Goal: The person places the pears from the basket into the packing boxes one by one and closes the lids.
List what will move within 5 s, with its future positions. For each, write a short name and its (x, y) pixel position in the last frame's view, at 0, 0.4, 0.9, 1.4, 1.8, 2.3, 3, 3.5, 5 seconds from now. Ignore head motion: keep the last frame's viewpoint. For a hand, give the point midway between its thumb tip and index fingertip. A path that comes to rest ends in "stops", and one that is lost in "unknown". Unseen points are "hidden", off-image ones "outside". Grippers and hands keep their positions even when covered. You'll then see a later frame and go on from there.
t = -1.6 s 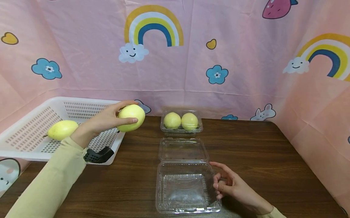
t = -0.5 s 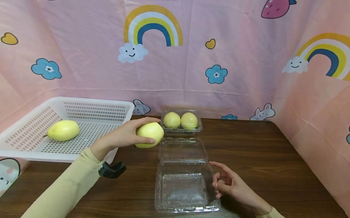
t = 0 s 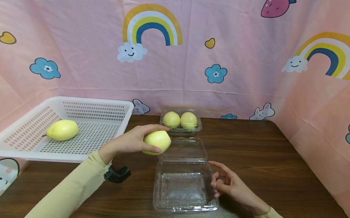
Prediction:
yellow pear: (156, 142) (165, 149) (174, 160) (185, 174) (192, 184) (193, 192) stops
left hand: (160, 141) (168, 149) (176, 161) (187, 175) (192, 187) (190, 197) (183, 179) (182, 183) (191, 182)

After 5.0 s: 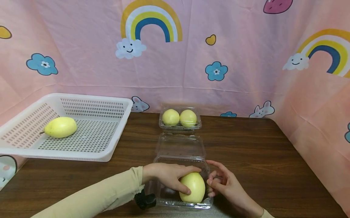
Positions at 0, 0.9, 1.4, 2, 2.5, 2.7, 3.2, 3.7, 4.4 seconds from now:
left hand: (190, 181) (186, 171) (177, 165) (168, 161) (155, 150) (152, 146) (142, 138) (132, 132) (117, 124)

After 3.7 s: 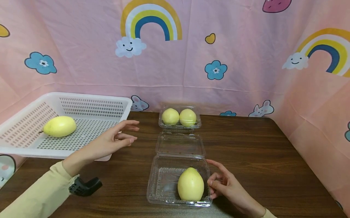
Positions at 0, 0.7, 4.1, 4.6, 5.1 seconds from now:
left hand: (132, 132) (117, 123) unknown

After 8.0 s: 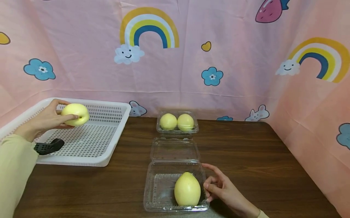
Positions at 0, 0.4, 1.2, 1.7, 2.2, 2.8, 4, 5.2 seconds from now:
yellow pear: (75, 114) (80, 114) (97, 114) (112, 120) (124, 125) (134, 133) (150, 155) (155, 165)
left hand: (70, 110) (76, 110) (93, 111) (108, 117) (121, 122) (131, 131) (147, 153) (153, 164)

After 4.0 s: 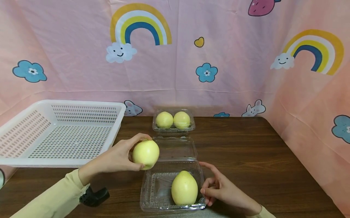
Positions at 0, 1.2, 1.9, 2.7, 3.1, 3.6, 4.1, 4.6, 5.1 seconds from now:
yellow pear: (145, 154) (151, 164) (154, 174) (158, 183) (159, 187) stops
left hand: (142, 153) (148, 163) (153, 173) (157, 184) (158, 188) (159, 188) (160, 190) (158, 176) (144, 163)

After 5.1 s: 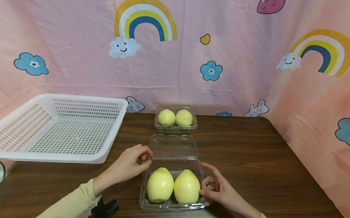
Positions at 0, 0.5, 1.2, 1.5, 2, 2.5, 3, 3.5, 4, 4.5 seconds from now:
clear plastic clamshell box: (173, 173) (173, 173) (173, 173) (173, 173) (173, 174) (173, 175) (173, 175) (173, 174) (175, 167) (176, 163)
left hand: (146, 161) (142, 158) (143, 153) (144, 151) (145, 152) (145, 154) (145, 154) (144, 153) (146, 149) (146, 145)
right hand: (194, 176) (198, 171) (197, 155) (193, 151) (192, 150) (192, 151) (192, 151) (192, 150) (194, 146) (194, 142)

